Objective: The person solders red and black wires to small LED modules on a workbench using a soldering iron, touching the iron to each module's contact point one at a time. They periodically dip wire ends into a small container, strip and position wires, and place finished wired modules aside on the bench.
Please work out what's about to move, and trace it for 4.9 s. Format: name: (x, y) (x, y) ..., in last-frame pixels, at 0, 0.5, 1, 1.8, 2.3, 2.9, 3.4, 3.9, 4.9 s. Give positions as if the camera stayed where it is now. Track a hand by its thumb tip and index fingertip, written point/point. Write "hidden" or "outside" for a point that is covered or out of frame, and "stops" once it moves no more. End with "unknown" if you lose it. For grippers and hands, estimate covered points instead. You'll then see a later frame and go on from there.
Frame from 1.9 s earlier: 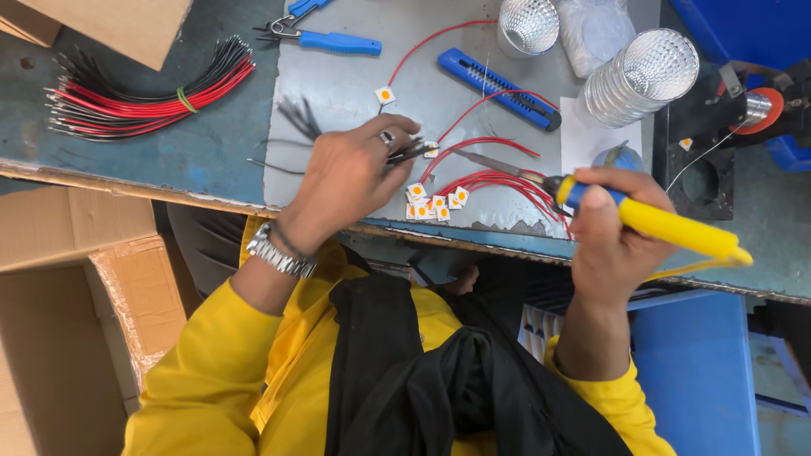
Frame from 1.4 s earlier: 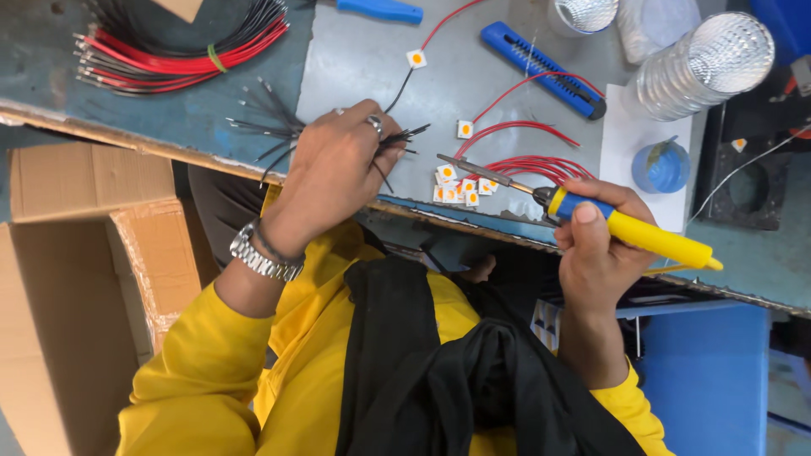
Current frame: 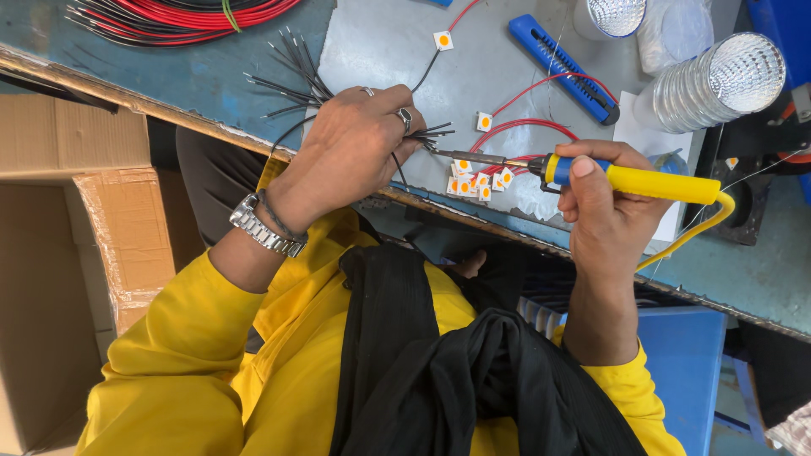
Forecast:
yellow and blue soldering iron: (585, 172) (594, 167) (600, 164) (666, 195) (802, 238) outside outside hidden hidden
bunch of black wires: (348, 114) (352, 109) (352, 107) (380, 116) (489, 126) (537, 101) (520, 121) (519, 110) (406, 106)
left hand: (416, 146)/(412, 133) (420, 141)/(414, 129) (420, 138)/(416, 125) (448, 147)/(446, 137) (547, 153)/(540, 135) (575, 114)/(571, 105) (562, 138)/(551, 131) (585, 129)/(570, 121) (497, 101)/(484, 104)
right hand: (583, 159)/(572, 153) (592, 154)/(581, 148) (597, 151)/(586, 146) (684, 183)/(670, 173) outside/(792, 218) outside outside outside (514, 110)/(494, 75)

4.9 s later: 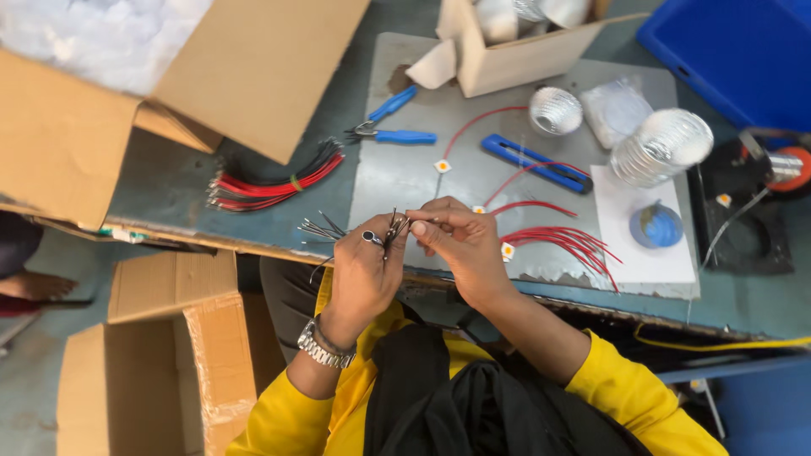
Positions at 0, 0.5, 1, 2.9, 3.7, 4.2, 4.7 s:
yellow and blue soldering iron: hidden hidden hidden hidden (593, 219) (577, 218) (568, 219)
bunch of black wires: (359, 237) (152, 266) (280, 198) (449, 210) (420, 226) (416, 227) (413, 227)
white LED module with wire leads: (479, 210) (479, 210) (479, 210) (457, 228) stops
left hand: (405, 225)/(401, 227) (180, 240)/(196, 241) (320, 188)/(310, 182) (484, 220)/(491, 203) (466, 234)/(465, 220) (463, 234)/(459, 221) (460, 238)/(465, 211)
right hand: (416, 228)/(406, 211) (321, 22)/outside (521, 192)/(523, 157) (798, 330)/(775, 325) (606, 208)/(606, 209) (579, 210)/(582, 212) (565, 210)/(568, 213)

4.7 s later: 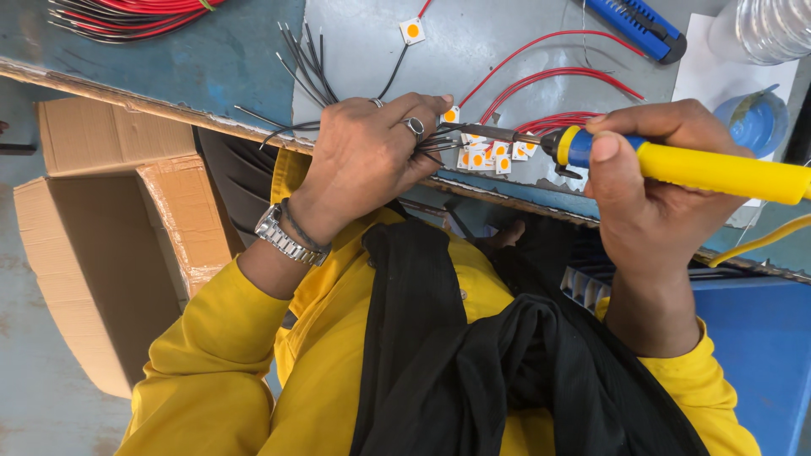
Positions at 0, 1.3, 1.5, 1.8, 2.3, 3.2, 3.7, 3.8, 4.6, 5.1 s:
yellow and blue soldering iron: (606, 151) (625, 149) (690, 162) outside outside outside outside (750, 273) (514, 110) (513, 92)
bunch of black wires: (357, 127) (345, 125) (342, 124) (340, 124) (355, 135) (354, 139) (361, 102) (363, 101) (342, 123) (342, 119)
white LED module with wire leads: (412, 30) (412, 30) (412, 30) (412, 30) (412, 30) (412, 30) (393, 21) (395, 18) (400, 7) (400, 7)
white LED module with wire leads: (450, 115) (443, 114) (439, 115) (427, 115) (411, 122) (414, 124) (429, 31) (434, 33) (434, 54) (434, 54)
white LED module with wire leads: (458, 134) (458, 134) (458, 134) (458, 134) (458, 134) (458, 134) (458, 134) (458, 134) (458, 134) (451, 106)
left hand: (431, 150)/(442, 108) (424, 147)/(429, 105) (423, 143)/(427, 105) (411, 151)/(402, 137) (415, 140)/(409, 141) (420, 151)/(417, 146) (427, 100)/(420, 77) (430, 85)/(433, 80) (406, 124)/(399, 110) (415, 134)/(406, 127)
right hand: (607, 136)/(609, 139) (646, 132)/(642, 132) (732, 154)/(712, 155) outside outside outside outside (764, 321)/(788, 260) (494, 152)/(487, 132) (489, 145)/(486, 113)

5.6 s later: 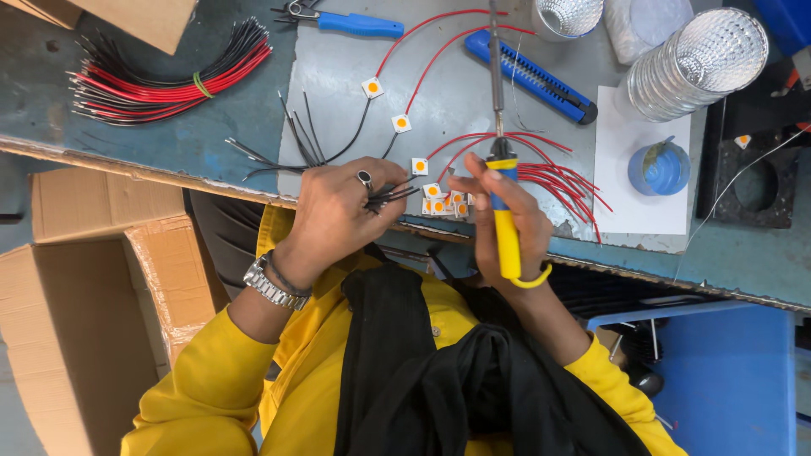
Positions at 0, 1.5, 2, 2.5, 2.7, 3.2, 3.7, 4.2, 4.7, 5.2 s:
yellow and blue soldering iron: (503, 177) (548, 181) (533, 178) (550, 199) (541, 199) (533, 196) (595, 183) (469, 160) (478, 150) (465, 156)
bunch of black wires: (332, 182) (335, 171) (335, 166) (338, 180) (338, 183) (335, 184) (329, 190) (317, 171) (304, 172) (323, 186)
white LED module with wire leads: (402, 123) (402, 123) (402, 123) (402, 123) (402, 123) (402, 123) (402, 123) (388, 91) stops
white LED module with wire leads: (419, 166) (420, 156) (418, 155) (424, 170) (424, 172) (422, 171) (418, 176) (405, 122) (400, 118) (399, 121)
white LED module with wire leads: (433, 191) (433, 191) (433, 191) (433, 191) (433, 191) (433, 191) (433, 191) (433, 191) (418, 177) (415, 177)
left hand: (400, 194)/(395, 182) (403, 189)/(393, 179) (402, 184)/(396, 172) (404, 193)/(397, 192) (407, 194)/(398, 193) (404, 194)/(397, 191) (401, 204)/(405, 185) (386, 154)/(381, 143) (371, 159)/(367, 136) (386, 191)/(382, 186)
right hand: (480, 197)/(486, 173) (532, 169)/(538, 165) (515, 172)/(526, 164) (531, 189)/(539, 183) (522, 192)/(528, 183) (506, 192)/(514, 183) (577, 208)/(595, 163) (446, 197)/(447, 173) (455, 199)/(455, 166) (448, 197)/(442, 168)

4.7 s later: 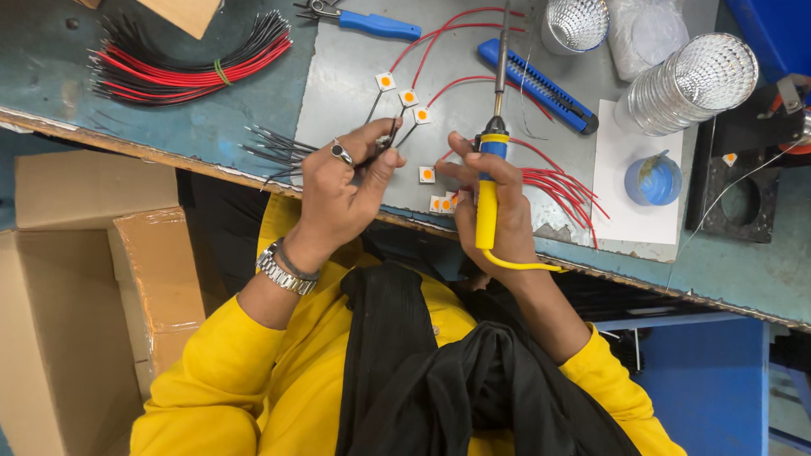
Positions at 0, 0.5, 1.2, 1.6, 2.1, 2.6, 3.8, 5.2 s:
yellow and blue soldering iron: (493, 149) (480, 155) (478, 160) (595, 200) (782, 281) (687, 177) (664, 164) (573, 191)
bunch of black wires: (329, 160) (345, 175) (347, 183) (344, 174) (341, 174) (338, 171) (336, 167) (337, 163)
white LED module with wire leads: (427, 175) (424, 175) (421, 177) (420, 173) (403, 174) (407, 174) (412, 173) (423, 168)
left hand: (395, 151)/(391, 130) (404, 184)/(401, 179) (403, 196)/(400, 191) (406, 196)/(406, 179) (401, 186)/(391, 191) (405, 187)/(390, 189) (402, 183)/(389, 184) (406, 187)/(405, 170)
right hand: (467, 195)/(473, 162) (460, 194)/(459, 164) (463, 195)/(458, 166) (575, 228)/(591, 196) outside/(784, 267) (692, 159)/(689, 165) (664, 147)/(668, 155) (552, 181)/(560, 177)

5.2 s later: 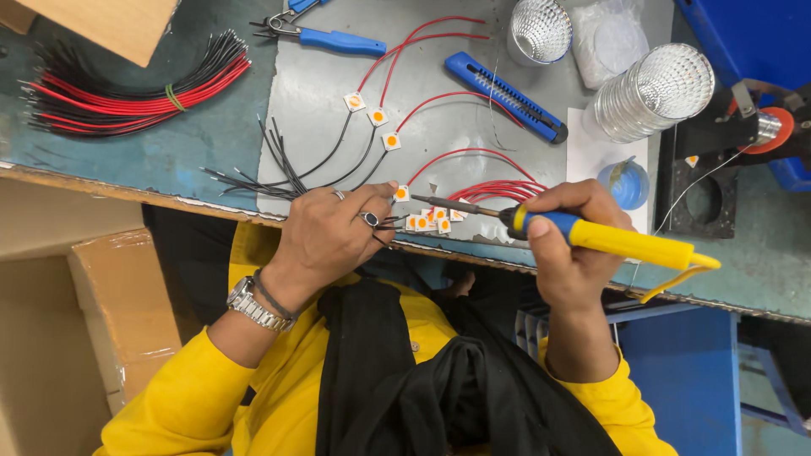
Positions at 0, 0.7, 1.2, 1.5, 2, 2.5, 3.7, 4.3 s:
yellow and blue soldering iron: (555, 227) (523, 227) (512, 243) (521, 237) (511, 233) (520, 231) (445, 197) (457, 186)
white LED module with wire leads: (402, 193) (400, 194) (401, 196) (401, 197) (400, 195) (400, 192) (386, 144) (398, 157)
left hand: (385, 222)/(383, 207) (386, 219)/(374, 214) (387, 223)/(386, 204) (386, 222)/(387, 201) (388, 221)/(384, 201) (388, 222)/(381, 205) (356, 203)/(359, 192) (395, 236)/(394, 227)
right hand: (534, 218)/(541, 211) (499, 221)/(507, 213) (482, 239)/(489, 221) (490, 235)/(499, 218) (485, 231)/(490, 213) (489, 227)/(495, 209) (419, 237)/(425, 213) (424, 227)/(436, 200)

